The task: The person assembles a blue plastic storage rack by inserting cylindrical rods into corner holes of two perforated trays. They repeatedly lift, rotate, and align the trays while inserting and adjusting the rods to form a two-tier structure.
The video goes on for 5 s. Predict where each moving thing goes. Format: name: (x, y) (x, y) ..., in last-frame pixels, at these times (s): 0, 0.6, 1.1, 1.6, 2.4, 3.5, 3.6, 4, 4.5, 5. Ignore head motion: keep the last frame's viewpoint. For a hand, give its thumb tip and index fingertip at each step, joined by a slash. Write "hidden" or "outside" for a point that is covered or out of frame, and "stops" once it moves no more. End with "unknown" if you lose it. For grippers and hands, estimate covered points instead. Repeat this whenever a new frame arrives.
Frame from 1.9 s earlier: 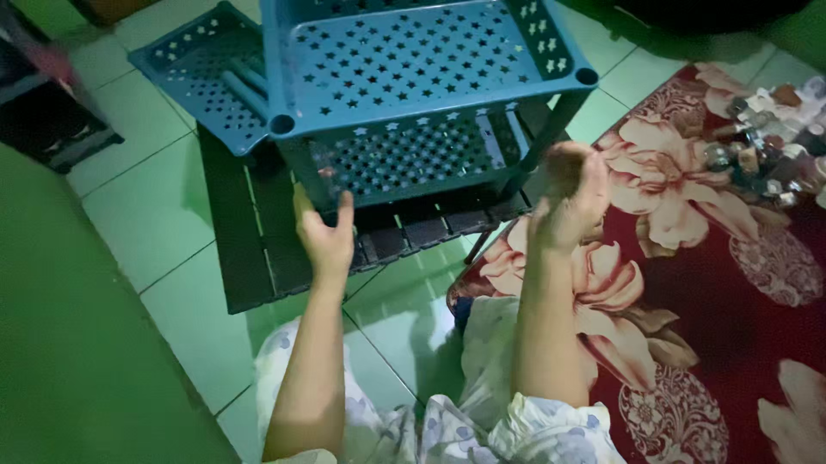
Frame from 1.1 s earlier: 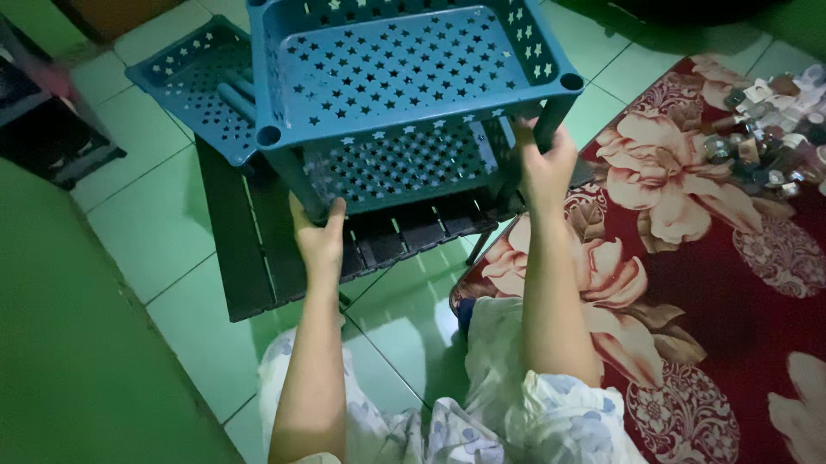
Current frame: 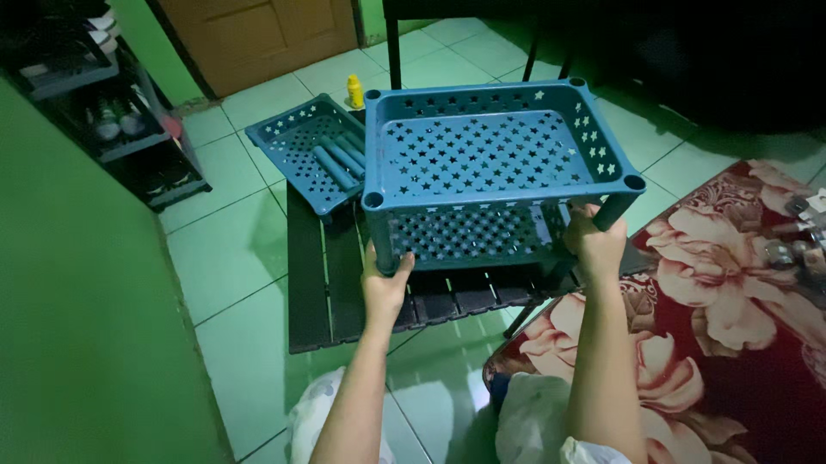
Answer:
left hand: (410, 255)/(388, 237) (413, 253)/(388, 235) (414, 254)/(392, 239) (417, 256)/(388, 234) (407, 254)/(389, 239) (409, 225)/(403, 221) (410, 226)/(405, 222) (414, 234)/(409, 227) (407, 242)/(398, 228) (407, 253)/(392, 244)
right hand: (577, 210)/(581, 230) (592, 212)/(591, 214) (590, 199)/(593, 206) (602, 199)/(596, 208) (362, 170)/(364, 163) (333, 203)/(330, 190) (344, 206)/(328, 190) (371, 210)/(325, 195) (339, 201)/(321, 185) (661, 225)/(656, 205)

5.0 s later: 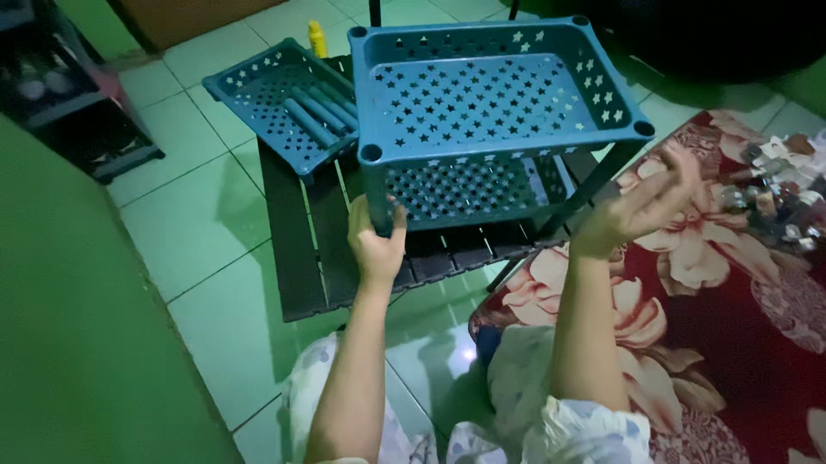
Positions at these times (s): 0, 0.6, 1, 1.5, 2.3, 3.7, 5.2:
right hand: (668, 167)/(663, 147) (614, 174)/(585, 184) (613, 177)/(586, 186) (610, 180)/(594, 169) (575, 170)/(584, 186) (588, 197)/(587, 175) (573, 172)/(582, 195)

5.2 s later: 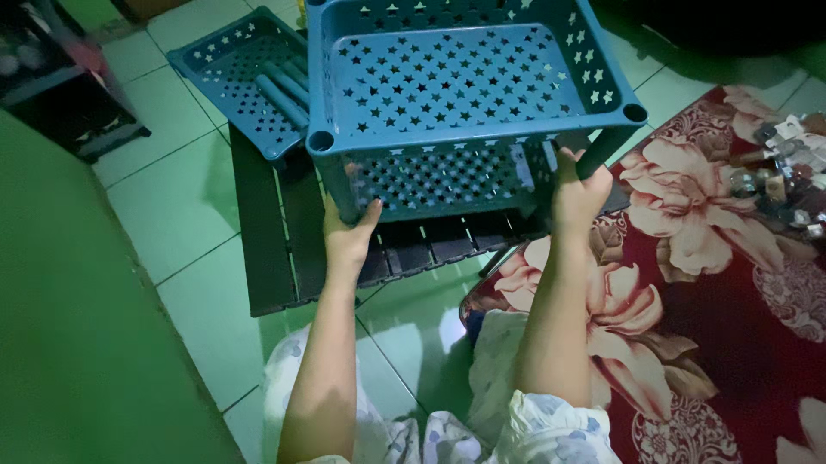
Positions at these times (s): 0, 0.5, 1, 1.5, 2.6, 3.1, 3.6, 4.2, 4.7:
left hand: (380, 201)/(353, 171) (378, 204)/(352, 171) (379, 202)/(352, 170) (379, 205)/(353, 173) (379, 203)/(352, 172) (380, 201)/(353, 170) (372, 189)/(333, 162) (377, 173)/(371, 171) (382, 173)/(375, 169)
right hand: (562, 150)/(571, 176) (558, 162)/(569, 180) (561, 152)/(569, 177) (567, 148)/(571, 162) (568, 157)/(570, 170) (564, 157)/(570, 172) (459, 167)/(465, 145) (310, 125)/(312, 79) (308, 131)/(307, 70)

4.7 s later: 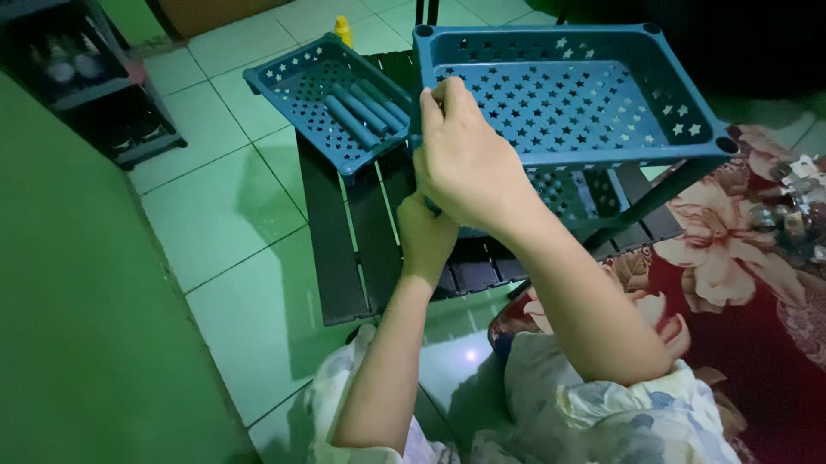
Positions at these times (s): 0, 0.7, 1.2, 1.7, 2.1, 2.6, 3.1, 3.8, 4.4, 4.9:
blue two-tier plastic rack: (555, 135) (564, 142) (539, 131) (597, 174) (580, 150) (535, 161) (540, 153) (522, 134) (543, 128) (550, 127)
left hand: (464, 193)/(454, 188) (463, 196)/(444, 180) (422, 245)/(405, 208) (448, 214)/(433, 180) (468, 290)/(463, 204) (464, 284)/(449, 204) (441, 248)/(443, 226) (426, 229)/(411, 179) (419, 199)/(403, 166) (416, 218)/(412, 155)
right hand: (424, 150)/(428, 93) (414, 146)/(418, 87) (640, 197)/(642, 186) (675, 278)/(679, 265) (507, 250)/(521, 241) (613, 298)/(694, 305) (594, 274)/(594, 258) (456, 249)/(472, 236) (431, 227)/(447, 216) (437, 207)/(439, 205)

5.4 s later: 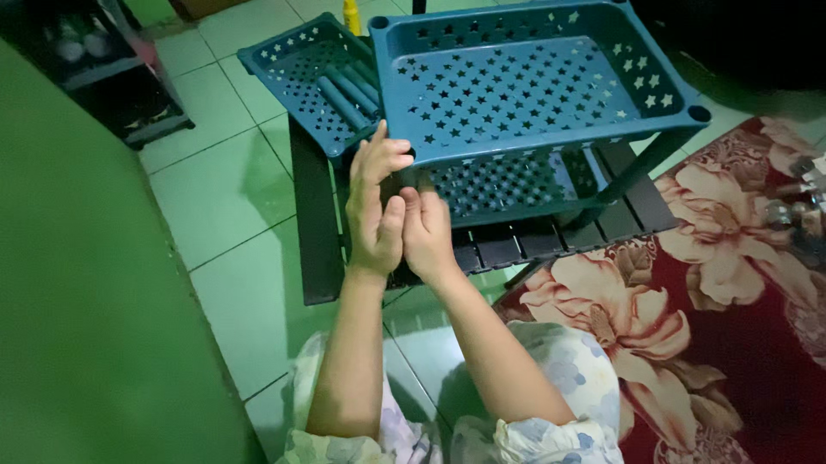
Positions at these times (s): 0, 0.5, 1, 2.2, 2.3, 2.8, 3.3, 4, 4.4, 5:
blue two-tier plastic rack: (527, 116) (501, 123) (499, 121) (523, 123) (531, 122) (562, 105) (557, 114) (550, 106) (540, 127) (540, 127)
blue perforated plastic tray: (318, 82) (318, 82) (318, 82) (318, 82) (318, 82) (318, 82) (321, 85) (339, 184) (328, 188) (328, 185)
blue plastic rod: (368, 76) (368, 76) (368, 76) (368, 76) (368, 76) (368, 76) (368, 76) (368, 76) (368, 76) (366, 182)
left hand: (398, 193)/(405, 156) (395, 185)/(391, 155) (394, 183)/(381, 151) (358, 192)/(335, 138) (350, 177)/(321, 142) (355, 195)/(327, 167) (352, 158)/(331, 140) (304, 273)/(286, 236) (335, 259)/(285, 231) (342, 267)/(290, 242)
right hand: (405, 185)/(398, 189) (736, 97)/(666, 101) (711, 111)/(640, 166) (718, 110)/(660, 113) (723, 116)/(658, 131) (750, 121)/(681, 138) (757, 130)/(685, 146) (731, 128)/(724, 117) (356, 262)/(361, 234) (370, 213)/(376, 198)

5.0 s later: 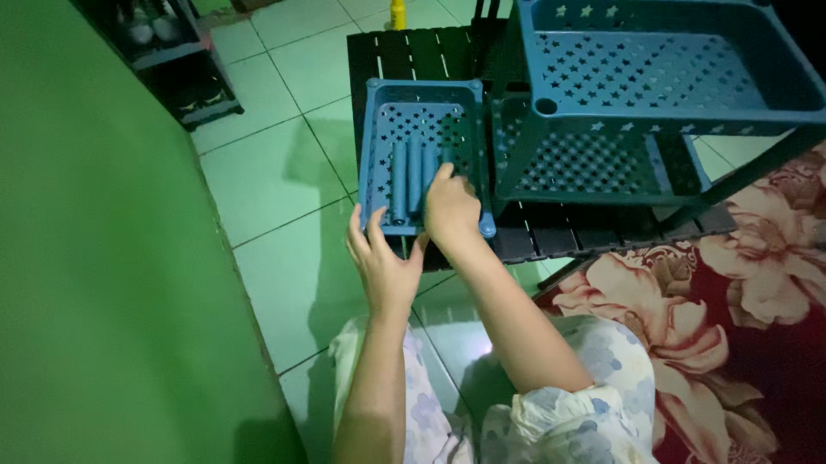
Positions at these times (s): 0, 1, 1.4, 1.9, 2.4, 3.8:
blue two-tier plastic rack: (639, 110) (639, 110) (628, 112) (617, 106) (622, 104) (623, 110)
blue perforated plastic tray: (425, 156) (423, 134) stops
blue plastic rod: (448, 160) outside outside outside outside outside
left hand: (425, 237)/(382, 208) (483, 210)/(454, 180) (496, 193)/(478, 167) (497, 192)/(482, 184) (500, 191)/(485, 174) (499, 193)/(483, 181)
right hand: (443, 193)/(450, 178) outside outside outside outside outside

